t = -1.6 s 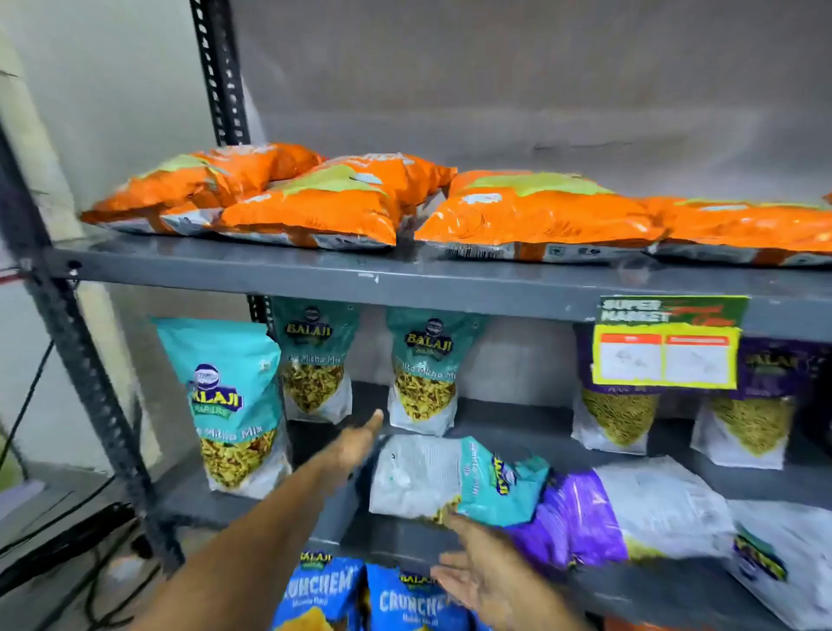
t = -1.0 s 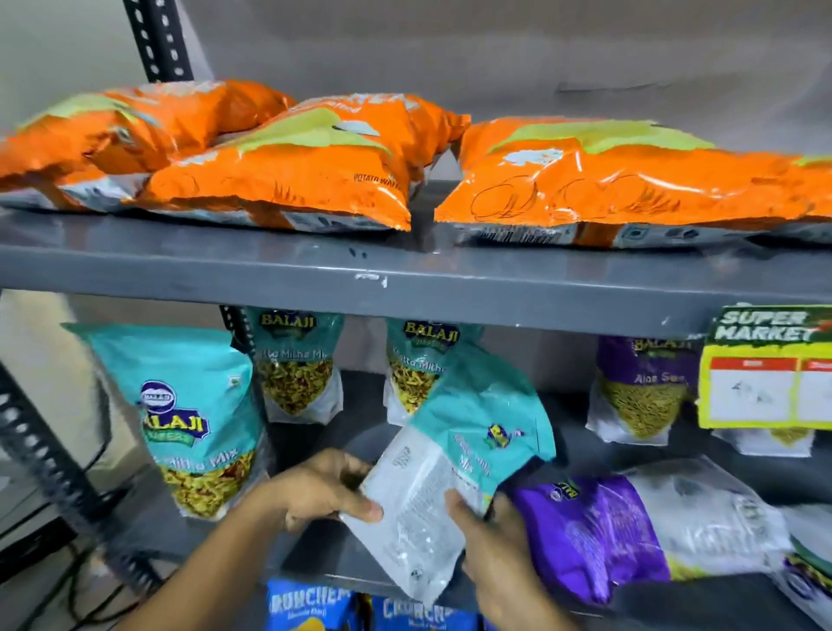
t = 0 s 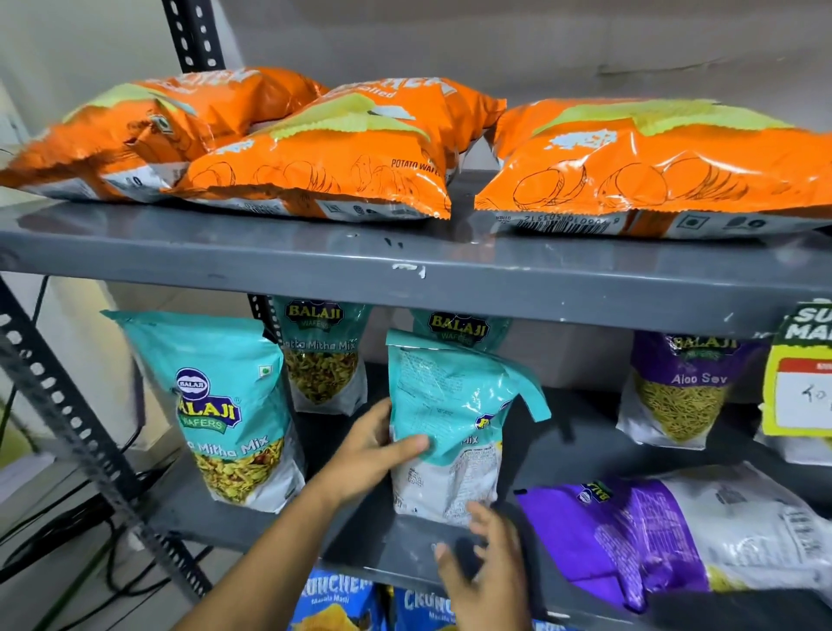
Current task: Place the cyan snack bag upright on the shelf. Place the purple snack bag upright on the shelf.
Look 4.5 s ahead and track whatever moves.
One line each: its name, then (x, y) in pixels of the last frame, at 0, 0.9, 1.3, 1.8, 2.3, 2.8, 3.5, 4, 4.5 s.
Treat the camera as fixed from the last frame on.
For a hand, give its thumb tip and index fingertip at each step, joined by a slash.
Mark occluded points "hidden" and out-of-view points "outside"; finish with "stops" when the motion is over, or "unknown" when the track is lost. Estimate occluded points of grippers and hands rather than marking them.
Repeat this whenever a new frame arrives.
cyan Balaji snack bag: (451, 427) (426, 436) (430, 430) (406, 445) stops
purple Aloo Sev snack bag: (676, 533) (676, 533) (676, 533) (676, 533) (676, 533) (674, 538) (682, 454) (702, 485) (681, 475)
left hand: (434, 449)/(424, 406) (355, 447)/(352, 426) (376, 481)/(373, 454) (363, 511)/(367, 548) (692, 581)/outside (671, 538)/(676, 560) (630, 451)/(655, 454) (697, 509)/(691, 536) (608, 491)/(615, 475)
right hand: (438, 548)/(463, 493) (418, 545)/(438, 482) (449, 522)/(448, 476) (477, 610)/(468, 543) (666, 447)/(645, 448) (677, 471)/(719, 486) (740, 487)/(719, 484) (649, 573)/(706, 501) (692, 559)/(685, 503)

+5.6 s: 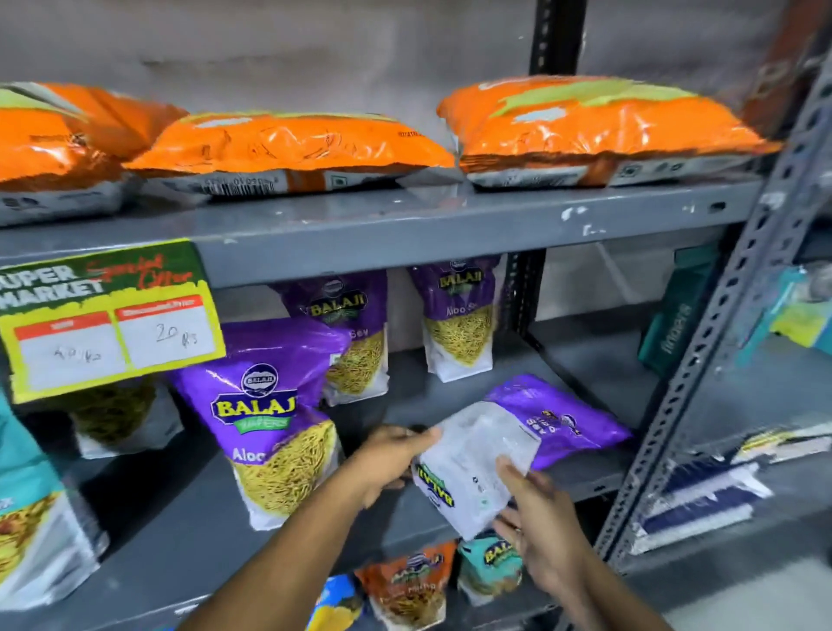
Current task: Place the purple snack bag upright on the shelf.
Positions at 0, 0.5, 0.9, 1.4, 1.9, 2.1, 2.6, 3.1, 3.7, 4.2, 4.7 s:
purple Aloo Sev snack bag: (269, 419) (269, 419) (269, 419) (269, 419) (269, 419) (269, 419) (269, 419) (279, 420) (369, 402) (376, 394) (368, 398)
purple Aloo Sev snack bag: (514, 445) (501, 358) (505, 367) (498, 359) (503, 364) (504, 362) (519, 365) stops
left hand: (442, 432)/(433, 456) (470, 459)/(451, 417) (490, 454)/(455, 421) (517, 407)/(502, 393) (498, 439)/(462, 393) (501, 442)/(472, 402) (459, 477)/(422, 446) (234, 461)/(269, 454) (325, 413)/(307, 401) (412, 279)/(403, 275) (260, 411)/(222, 390)
right hand: (495, 466)/(486, 463) (516, 423)/(509, 401) (518, 430)/(518, 403) (474, 469)/(500, 417) (518, 450)/(513, 406) (507, 460)/(516, 407) (511, 485)/(535, 451) (314, 505)/(346, 420) (385, 480)/(406, 417) (395, 476)/(409, 426) (398, 480)/(425, 420)

